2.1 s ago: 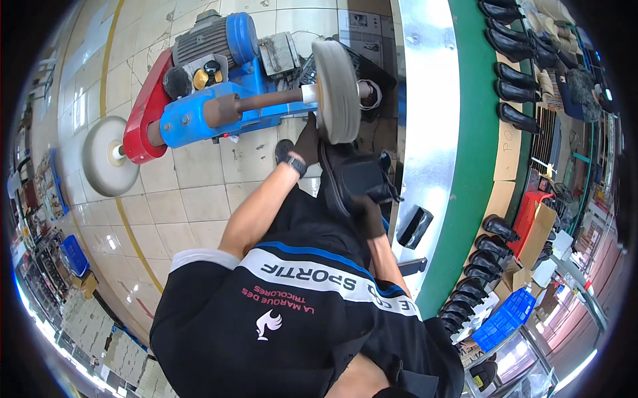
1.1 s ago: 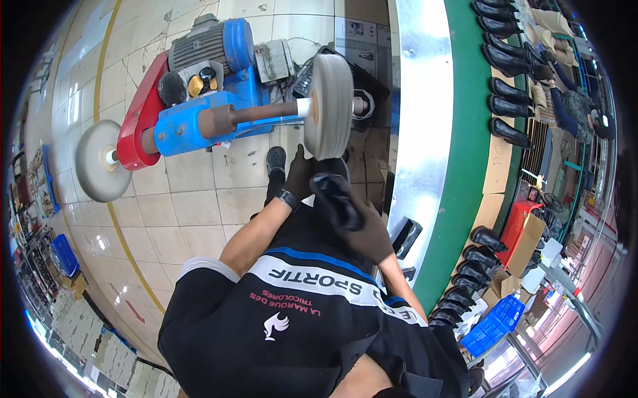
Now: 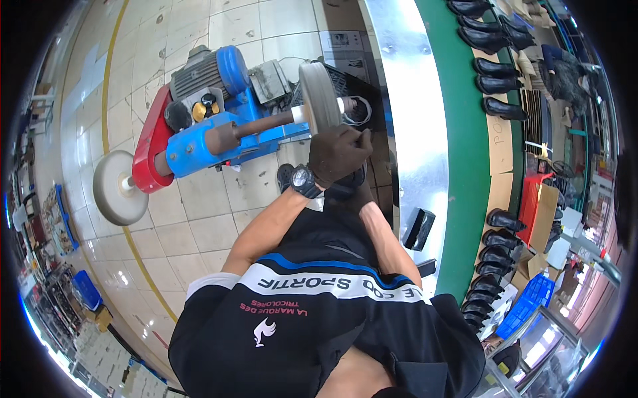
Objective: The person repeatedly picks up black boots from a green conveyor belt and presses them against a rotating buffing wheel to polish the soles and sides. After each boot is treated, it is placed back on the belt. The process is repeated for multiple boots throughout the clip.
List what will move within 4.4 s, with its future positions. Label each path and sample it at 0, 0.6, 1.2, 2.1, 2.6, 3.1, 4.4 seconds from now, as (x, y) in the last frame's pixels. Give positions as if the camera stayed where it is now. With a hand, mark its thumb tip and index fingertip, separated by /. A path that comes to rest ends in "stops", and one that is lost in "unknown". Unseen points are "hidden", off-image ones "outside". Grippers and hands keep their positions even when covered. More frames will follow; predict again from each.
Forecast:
black ankle boot: (344, 181) (318, 171) (328, 187) (338, 175) (328, 189) (330, 185) (334, 184)
left hand: (358, 134)/(353, 139) (289, 128)/(288, 130) (369, 149)/(363, 151) (319, 134)/(336, 138) (300, 170)/(298, 165) (321, 163)/(332, 160) (308, 169)/(317, 165)
right hand: (350, 164)/(336, 164) (347, 170)/(336, 178) (344, 167)/(320, 168) (345, 166)/(332, 164) (337, 180)/(322, 187) (343, 223)/(354, 185) (357, 184)/(333, 183)

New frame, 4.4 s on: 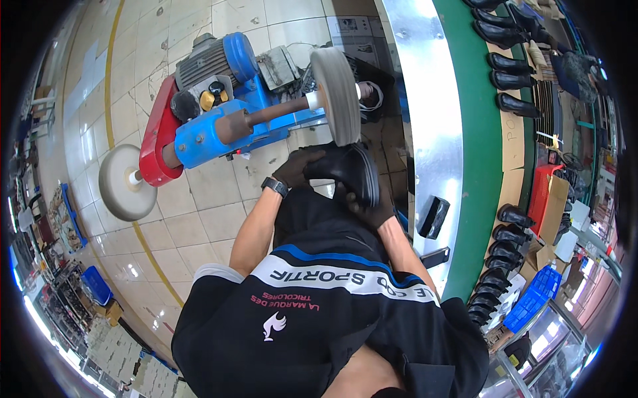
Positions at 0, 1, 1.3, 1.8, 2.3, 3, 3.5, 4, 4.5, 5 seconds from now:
black ankle boot: (349, 171) (335, 165) (334, 176) (330, 179) (471, 197) (510, 199) (520, 202) stops
black polishing wax block: (434, 218) (434, 218) (434, 218) (434, 218) (434, 218) (434, 218) (434, 218) (434, 218) (434, 207) (358, 151)
left hand: (321, 157)/(330, 152) (311, 193)/(315, 169) (318, 201)/(319, 183) (319, 180)/(307, 160) (434, 205)/(452, 196) (485, 162)/(477, 162) (426, 175)/(429, 172) (400, 168)/(413, 159) (386, 173)/(391, 168) (347, 171)/(349, 164)
right hand: (372, 172)/(348, 171) (330, 180)/(344, 152) (332, 184)/(340, 167) (333, 158)/(328, 165) (430, 225)/(471, 215) (515, 209)/(514, 198) (508, 195)/(513, 210) (479, 186)/(486, 198) (416, 211)/(433, 212) (342, 169)/(359, 147)

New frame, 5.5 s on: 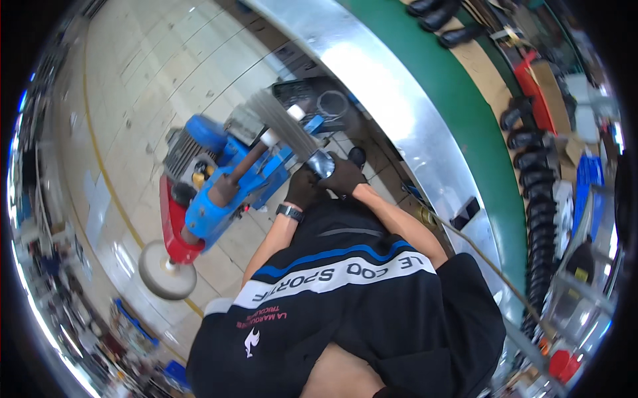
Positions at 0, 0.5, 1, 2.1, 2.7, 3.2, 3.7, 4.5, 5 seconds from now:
black ankle boot: (462, 36) (462, 36) (462, 36) (469, 46) (433, 115) (384, 174) (339, 159) (357, 186) (332, 184)
black polishing wax block: (320, 164) (327, 165) (435, 154) (440, 166) stops
left hand: (325, 183)/(319, 178) (317, 191)/(314, 183) (283, 149)/(283, 139) (345, 169)/(349, 155) (405, 125)/(367, 74) (324, 158)/(348, 155) (305, 142)/(315, 137) (289, 155)/(320, 147) (310, 157)/(328, 153)
right hand: (317, 186)/(325, 159) (319, 183)/(328, 160) (421, 165)/(433, 156) (478, 37)/(479, 38) (513, 121)/(533, 103) (406, 180)/(383, 184) (330, 161)/(325, 169) (369, 233)/(368, 204) (355, 197)/(332, 165)

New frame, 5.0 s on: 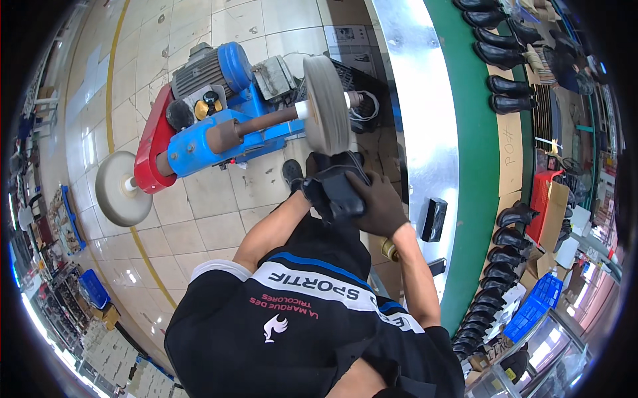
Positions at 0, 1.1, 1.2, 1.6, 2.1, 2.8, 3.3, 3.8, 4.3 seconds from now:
black ankle boot: (336, 186) (347, 172) (348, 171) (325, 166) (346, 167) (345, 181) (345, 187) (328, 179) (358, 194)
left hand: (326, 147)/(346, 152) (296, 144)/(304, 145) (295, 145)/(299, 145) (282, 129)/(280, 130) (381, 121)/(380, 118) (322, 141)/(334, 146) (318, 140)/(334, 144) (298, 160)/(304, 160) (324, 148)/(336, 158)
right hand: (355, 213)/(352, 172) (367, 170)/(351, 174) (375, 168)/(360, 172) (358, 158)/(344, 165) (360, 164)/(334, 164) (353, 166)/(342, 166) (347, 178)/(339, 178) (331, 218)/(350, 171) (364, 217)/(362, 195)

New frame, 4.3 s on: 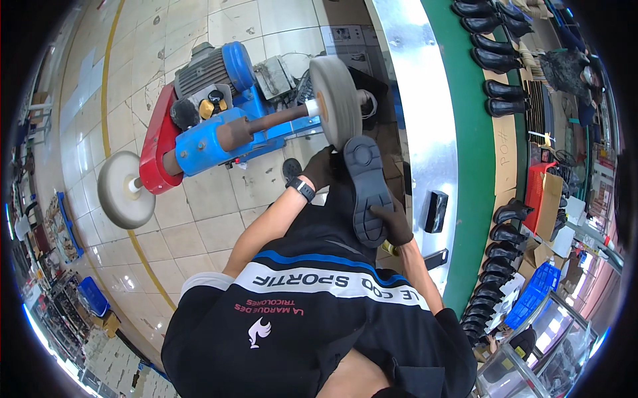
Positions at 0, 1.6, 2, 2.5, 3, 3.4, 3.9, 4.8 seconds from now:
black ankle boot: (366, 189) (353, 174) (346, 189) (346, 159) (338, 180) (332, 157) (336, 166) (489, 185)
left hand: (331, 145)/(342, 155) (320, 125)/(343, 142) (322, 156)/(329, 163) (313, 144)/(321, 133) (314, 143)/(327, 150) (309, 131)/(314, 134) (306, 180)/(302, 174) (503, 170)/(510, 167)
right hand: (374, 209)/(371, 189) (371, 171)/(359, 164) (368, 209)/(364, 182) (369, 196)/(368, 161) (365, 170)/(352, 166) (355, 136)/(341, 140) (357, 147)/(355, 152) (492, 200)/(487, 198)

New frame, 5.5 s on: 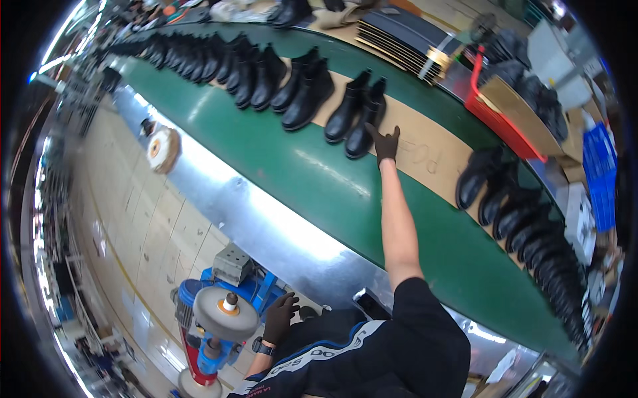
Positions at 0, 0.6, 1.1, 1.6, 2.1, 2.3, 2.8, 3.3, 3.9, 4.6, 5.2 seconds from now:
black ankle boot: (366, 121) (340, 225) (310, 343) (301, 319) (298, 324) (293, 341) (281, 328) (300, 332) (281, 324) (264, 333) (290, 314)
left hand: (292, 297)/(295, 291) (290, 278)/(283, 253) (266, 339)/(281, 327) (254, 302)/(264, 292) (247, 308)/(261, 297) (253, 324)/(263, 314) (257, 300)/(266, 293) (269, 323)/(274, 316) (243, 327)/(246, 325) (289, 365)/(289, 363) (262, 297)/(270, 291)
right hand: (378, 127)/(407, 127) (323, 254)/(333, 226) (309, 367)/(302, 343) (290, 337)/(287, 334) (310, 340)/(308, 335) (300, 365)/(292, 344) (279, 338)/(262, 328) (310, 358)/(306, 341) (287, 306)/(289, 312) (280, 330)/(279, 328) (270, 316)/(270, 316)

